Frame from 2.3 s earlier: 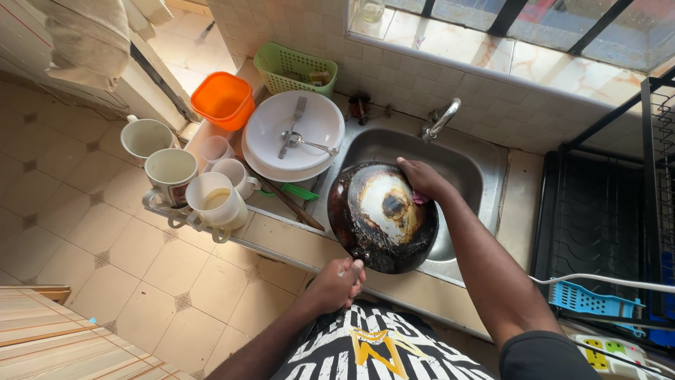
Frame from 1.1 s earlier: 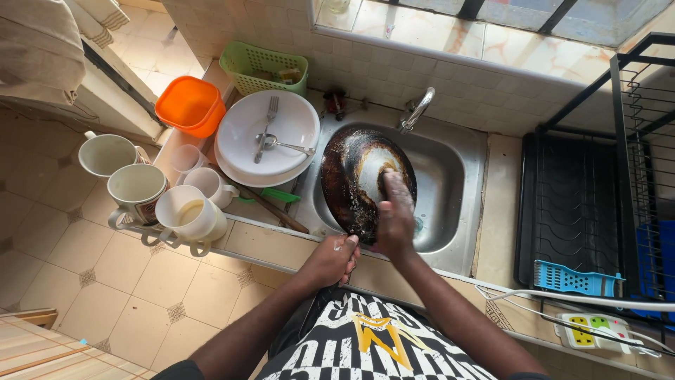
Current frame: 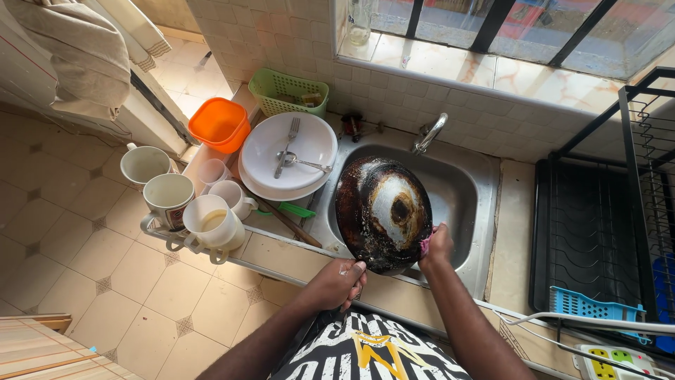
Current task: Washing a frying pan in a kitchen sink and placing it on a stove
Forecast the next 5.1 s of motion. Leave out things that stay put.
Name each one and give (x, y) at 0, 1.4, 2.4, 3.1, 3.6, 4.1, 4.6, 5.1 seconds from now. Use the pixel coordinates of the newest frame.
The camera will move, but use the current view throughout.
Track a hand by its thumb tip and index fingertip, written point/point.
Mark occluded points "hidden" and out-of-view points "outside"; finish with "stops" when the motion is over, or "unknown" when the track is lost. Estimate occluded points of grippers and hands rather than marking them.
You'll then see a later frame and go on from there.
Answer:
black frying pan: (383, 214) (391, 222) (394, 215) (395, 232) (393, 219) (387, 206) (395, 213) (388, 213)
pink scouring pad: (425, 245) hidden (411, 211) (371, 180) (387, 204) (403, 229) (357, 201) (393, 217)
left hand: (364, 263)/(362, 285) (361, 275)/(362, 288) (373, 259)/(369, 276) (370, 274)/(365, 288) (372, 264)/(367, 279) (371, 253)/(372, 270) (368, 276)/(367, 294) (373, 264)/(369, 277)
right hand: (442, 228)/(431, 229) (340, 235)/(334, 209) (403, 229)/(416, 201) (367, 178)/(369, 172) (442, 208)/(441, 208) (390, 238)/(407, 218) (349, 230)/(341, 213) (390, 243)/(369, 239)

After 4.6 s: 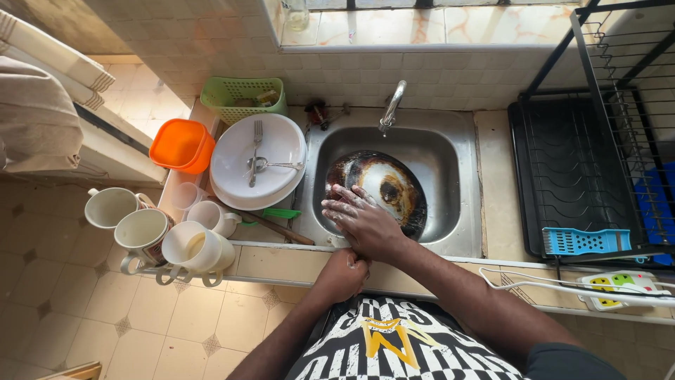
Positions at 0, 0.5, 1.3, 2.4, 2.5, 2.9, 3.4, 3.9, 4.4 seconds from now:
black frying pan: (377, 196) (369, 197) (392, 199) (386, 187) (386, 187) (386, 195) (381, 193) (378, 185) (381, 183)
pink scouring pad: (334, 194) (373, 201) (437, 213) (396, 226) (399, 229) (393, 233) (389, 232) (390, 227) (384, 221)
left hand: (364, 264)/(366, 282) (366, 252)/(365, 266) (394, 238)/(399, 238) (402, 250)/(404, 239) (403, 252)/(405, 241) (402, 257)/(404, 251) (398, 253)/(399, 249) (395, 248)/(397, 246) (396, 249)/(399, 242)
right hand: (333, 225)/(322, 210) (376, 228)/(355, 229) (433, 224)/(440, 202) (398, 225)/(390, 221) (403, 227)/(394, 225) (401, 233)/(394, 231) (396, 230)/(394, 229) (394, 227)/(393, 227) (390, 222)/(387, 222)

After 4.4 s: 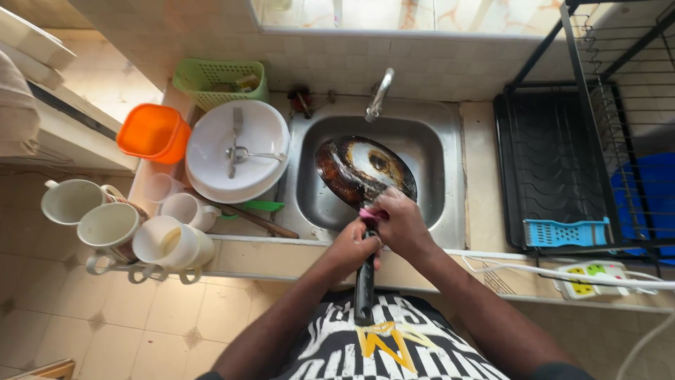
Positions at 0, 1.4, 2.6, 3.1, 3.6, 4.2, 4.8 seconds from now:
black frying pan: (365, 175) (370, 190) (369, 179) (368, 180) (367, 182) (356, 176) (350, 176)
pink scouring pad: (368, 214) (395, 224) (383, 219) (382, 222) (381, 223) (404, 224) (412, 225)
left hand: (380, 243)/(383, 236) (381, 246)/(383, 235) (384, 252)/(382, 235) (383, 250)/(382, 239) (381, 250)/(380, 237) (372, 240)/(373, 223) (365, 235)/(364, 228)
right hand: (374, 215)/(371, 216) (391, 225)/(391, 220) (377, 221)/(383, 218) (380, 226)/(382, 223) (374, 239)/(378, 235) (399, 222)/(403, 204) (407, 220)/(411, 206)

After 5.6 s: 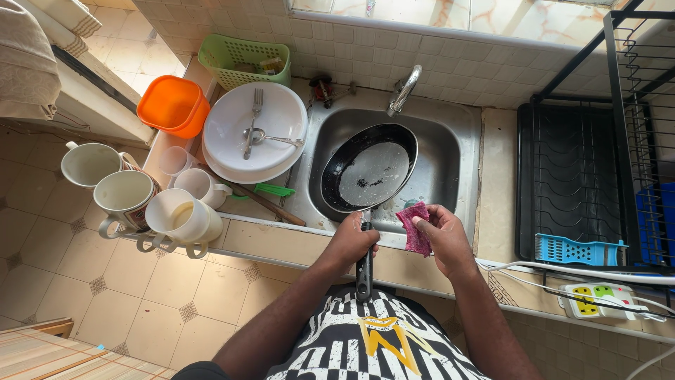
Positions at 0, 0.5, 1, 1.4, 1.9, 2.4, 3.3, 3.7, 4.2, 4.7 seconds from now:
black frying pan: (369, 170) (378, 169) (390, 166) (393, 162) (391, 172) (387, 179) (389, 172) (386, 171) stops
pink scouring pad: (415, 227) (413, 228) (393, 220) (386, 213) (382, 213) (400, 221) (374, 210) (364, 223) (367, 207) (350, 219)
left hand: (376, 236)/(373, 224) (379, 239)/(377, 225) (382, 240)/(384, 221) (380, 242)/(386, 227) (377, 237)/(383, 219) (379, 232)/(384, 223) (352, 199)/(375, 201) (344, 199)/(354, 204) (329, 200)/(361, 202) (331, 204)/(356, 202)
right hand: (411, 222)/(416, 209) (410, 223)/(414, 210) (389, 215)/(394, 205) (383, 214)/(386, 209) (379, 216)/(381, 212) (398, 221)/(399, 205) (371, 211)/(374, 206) (355, 222)/(356, 223) (359, 209)/(352, 193) (352, 221)/(344, 203)

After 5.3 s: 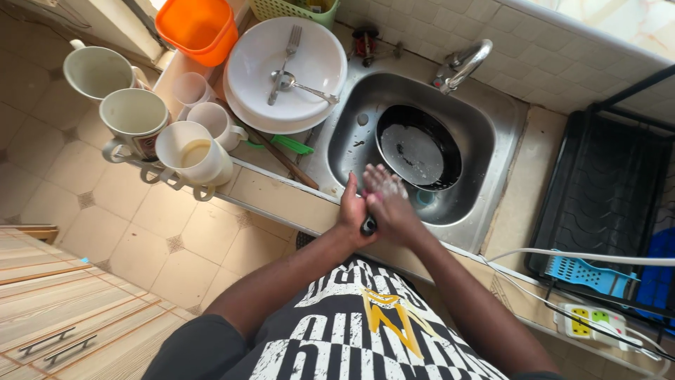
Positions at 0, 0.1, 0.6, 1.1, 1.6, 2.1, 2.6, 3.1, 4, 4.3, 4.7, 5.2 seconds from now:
black frying pan: (418, 149) (415, 152) (414, 151) (410, 159) (411, 155) (415, 158) (425, 154) (436, 154) stops
pink scouring pad: (367, 195) (379, 188) (364, 219) (362, 222) (361, 224) (398, 213) (427, 204) (404, 185) (397, 188) (407, 199) (407, 197) (398, 192)
left hand: (353, 180)/(387, 178) (346, 169)/(386, 178) (350, 179)/(388, 180) (344, 172)/(383, 182) (350, 185)/(386, 183) (377, 176)/(389, 182) (396, 210)/(400, 201) (407, 232)/(395, 201) (403, 242)/(407, 212) (400, 244)/(406, 218) (401, 247)/(408, 220) (407, 242)/(411, 222)
right hand: (368, 198)/(363, 172) (376, 188)/(372, 168) (351, 223)/(345, 195) (378, 185)/(371, 168) (359, 229)/(345, 202) (383, 183)/(378, 169) (447, 191)/(431, 189) (409, 177)/(400, 180) (418, 179)/(394, 181) (418, 188)/(402, 185) (420, 177)/(400, 180) (415, 180)/(399, 189)

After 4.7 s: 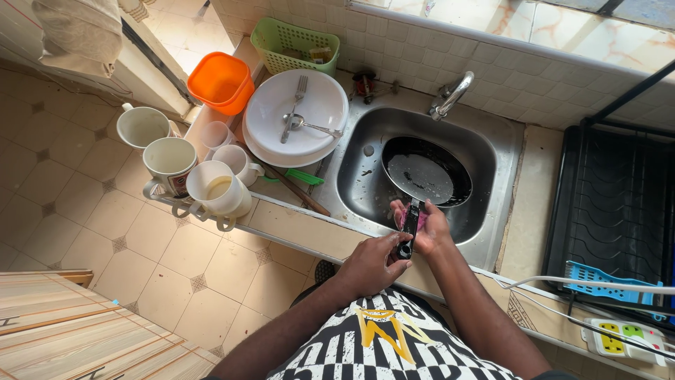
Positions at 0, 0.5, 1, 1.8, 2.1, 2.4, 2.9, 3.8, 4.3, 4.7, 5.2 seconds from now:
pink scouring pad: (413, 220) (404, 215) (407, 220) (406, 221) (416, 227) (428, 236) (426, 229) (421, 218) (416, 227) (441, 235) (454, 231)
left hand: (406, 263)/(411, 237) (411, 257)/(413, 239) (411, 260)/(410, 249) (406, 262)/(411, 248) (408, 266)/(409, 254) (406, 260)/(418, 248) (422, 272)/(416, 260) (422, 261)/(424, 250) (431, 257)/(427, 246) (442, 259)/(424, 243) (426, 243)/(418, 234)
right hand: (424, 201)/(405, 205) (419, 203)/(404, 211) (417, 205)/(408, 215) (416, 207)/(407, 220) (415, 224)/(403, 229) (419, 232)/(412, 242) (422, 208)/(413, 219) (429, 204)/(423, 218) (430, 219)/(415, 226) (439, 228)/(421, 243) (441, 224)/(433, 230)

